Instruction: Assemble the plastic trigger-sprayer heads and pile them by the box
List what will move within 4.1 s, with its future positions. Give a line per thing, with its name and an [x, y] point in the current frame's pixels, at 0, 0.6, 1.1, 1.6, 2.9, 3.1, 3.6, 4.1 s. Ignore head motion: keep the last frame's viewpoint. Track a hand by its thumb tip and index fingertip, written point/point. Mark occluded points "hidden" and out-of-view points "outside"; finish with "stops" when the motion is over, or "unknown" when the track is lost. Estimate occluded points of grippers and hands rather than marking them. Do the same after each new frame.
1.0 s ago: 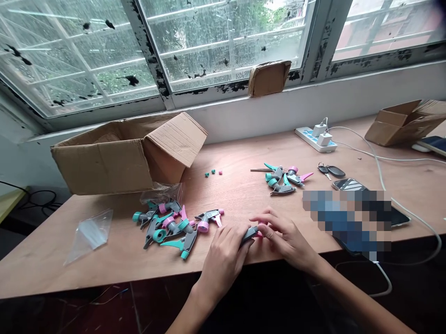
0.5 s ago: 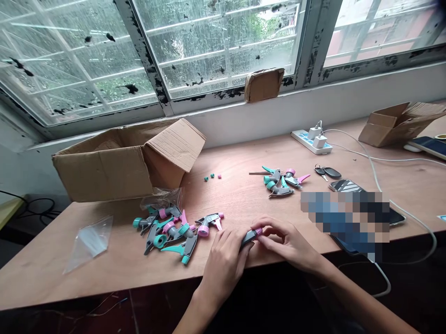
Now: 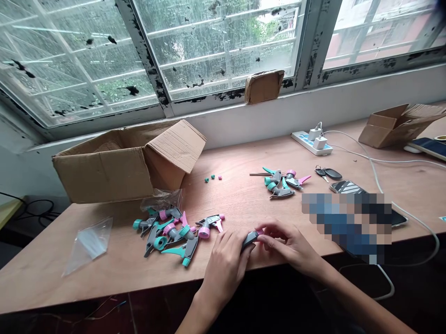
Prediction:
right hand: [260, 238]/[254, 232] [263, 231]/[254, 238] [265, 230]/[254, 229] [258, 238]/[255, 239] [259, 238]/[259, 241] [261, 240]/[257, 238] [261, 239]/[260, 241] [262, 236]/[260, 240]

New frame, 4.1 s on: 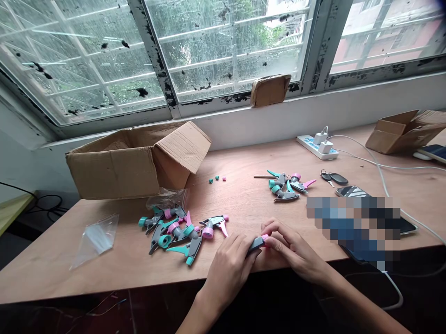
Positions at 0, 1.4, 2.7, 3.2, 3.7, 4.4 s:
grey and pink sprayer head: [256, 244] [255, 246] [257, 248] [257, 246] [258, 246] [256, 291]
left hand: [259, 252]/[260, 244] [256, 251]/[260, 243] [257, 255]/[261, 242] [255, 254]/[261, 242] [258, 253]/[262, 240] [254, 277]/[267, 299]
right hand: [266, 238]/[264, 242] [266, 244]/[260, 241] [266, 244]/[267, 251] [267, 246]/[264, 245] [265, 242]/[269, 255] [256, 269]/[278, 287]

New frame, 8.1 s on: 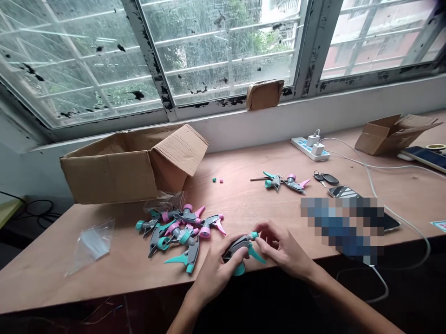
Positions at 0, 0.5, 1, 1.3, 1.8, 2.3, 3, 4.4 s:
grey and teal sprayer head: [237, 247] [239, 250] [242, 252] [245, 258] [240, 257] [242, 257] [240, 256] [242, 261]
small teal nozzle cap: [254, 236] [254, 240] [257, 243] [260, 247] [255, 244] [256, 247] [255, 244] [258, 251]
left hand: [247, 250]/[250, 236] [248, 252]/[251, 236] [251, 257]/[256, 243] [253, 264]/[257, 241] [250, 258]/[248, 233] [252, 261]/[253, 238] [251, 260]/[251, 237] [252, 263]/[253, 241]
right hand: [256, 240]/[254, 238] [257, 243]/[251, 239] [255, 245]/[257, 251] [262, 241]/[266, 261] [260, 245]/[258, 256] [259, 244]/[261, 258] [257, 247]/[251, 244] [259, 246]/[264, 264]

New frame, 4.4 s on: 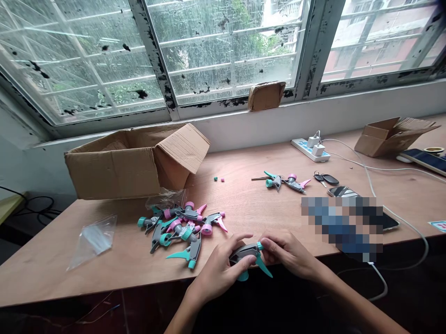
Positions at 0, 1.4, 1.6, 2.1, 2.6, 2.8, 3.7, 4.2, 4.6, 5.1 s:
left hand: [254, 259]/[254, 237] [253, 256]/[255, 237] [254, 256]/[255, 236] [255, 258]/[255, 237] [255, 259]/[255, 237] [256, 260]/[256, 239] [252, 255]/[255, 237] [256, 263]/[263, 245] [253, 258]/[254, 231] [255, 260]/[255, 234]
right hand: [260, 241]/[265, 260] [258, 245]/[255, 249] [259, 249]/[253, 241] [258, 246]/[255, 251] [259, 245]/[255, 250] [258, 246]/[253, 248] [260, 249]/[250, 239] [258, 248]/[266, 265] [259, 254]/[251, 249] [258, 248]/[255, 255]

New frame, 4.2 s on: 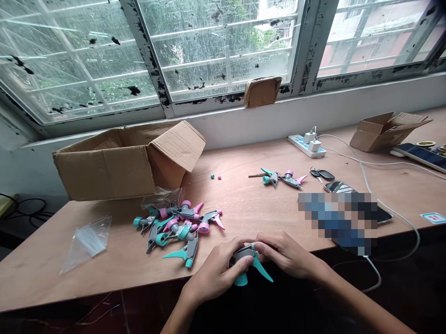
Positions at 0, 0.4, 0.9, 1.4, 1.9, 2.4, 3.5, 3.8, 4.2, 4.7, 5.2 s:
grey and teal sprayer head: [242, 254] [242, 253] [243, 253] [243, 253] [242, 256] [244, 260] [260, 256] [271, 265] [268, 272] [272, 265] [263, 263]
small teal nozzle cap: [254, 246] [256, 246] [254, 245] [253, 244] [254, 247] [254, 251] [277, 254] [282, 256] [289, 260] [288, 259] [279, 252]
left hand: [253, 261]/[260, 242] [250, 256]/[251, 229] [252, 258]/[252, 231] [251, 257]/[252, 231] [253, 260]/[252, 234] [257, 269]/[255, 237] [254, 250]/[253, 260] [272, 274]/[267, 271] [272, 283]/[265, 271] [265, 265]/[262, 274] [260, 274]/[258, 264]
right hand: [255, 246]/[263, 262] [256, 252]/[248, 246] [255, 245]/[253, 252] [255, 245]/[251, 250] [254, 253]/[249, 252] [255, 252]/[254, 258] [278, 260]/[275, 263] [288, 242]/[292, 264] [290, 248]/[293, 271] [289, 248]/[290, 269] [278, 238]/[281, 263]

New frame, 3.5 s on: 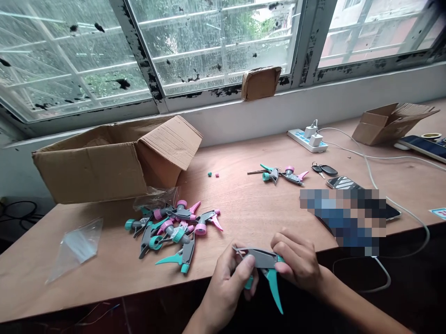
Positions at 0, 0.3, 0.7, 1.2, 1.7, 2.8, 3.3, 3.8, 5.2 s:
grey and teal sprayer head: [261, 260] [273, 269] [270, 278] [274, 270] [264, 268] [133, 225] [152, 226] stops
small teal nozzle cap: [279, 260] [285, 263] [294, 267] [292, 265] [283, 258] [141, 211] hidden hidden hidden
grey and teal sprayer head: [271, 173] [271, 173] [271, 173] [271, 173] [271, 173] [266, 177] [219, 184] [203, 242] [230, 238]
small teal nozzle cap: [209, 174] [209, 174] [209, 174] [209, 174] [209, 174] [209, 174] [209, 174] [209, 174] [254, 216]
left hand: [254, 256]/[254, 266] [275, 283]/[269, 278] [275, 294]/[268, 280] [267, 274]/[264, 282] [262, 283]/[259, 272] [133, 232]/[126, 226] [134, 238]/[137, 227] [219, 234]/[219, 220] [233, 227]/[239, 228]
right hand: [282, 269]/[277, 269] [292, 247]/[296, 270] [295, 255]/[298, 278] [294, 253]/[295, 276] [281, 243]/[284, 269] [270, 180]/[262, 177] [223, 194]/[214, 183] [210, 195]/[207, 194] [253, 220]/[250, 218]

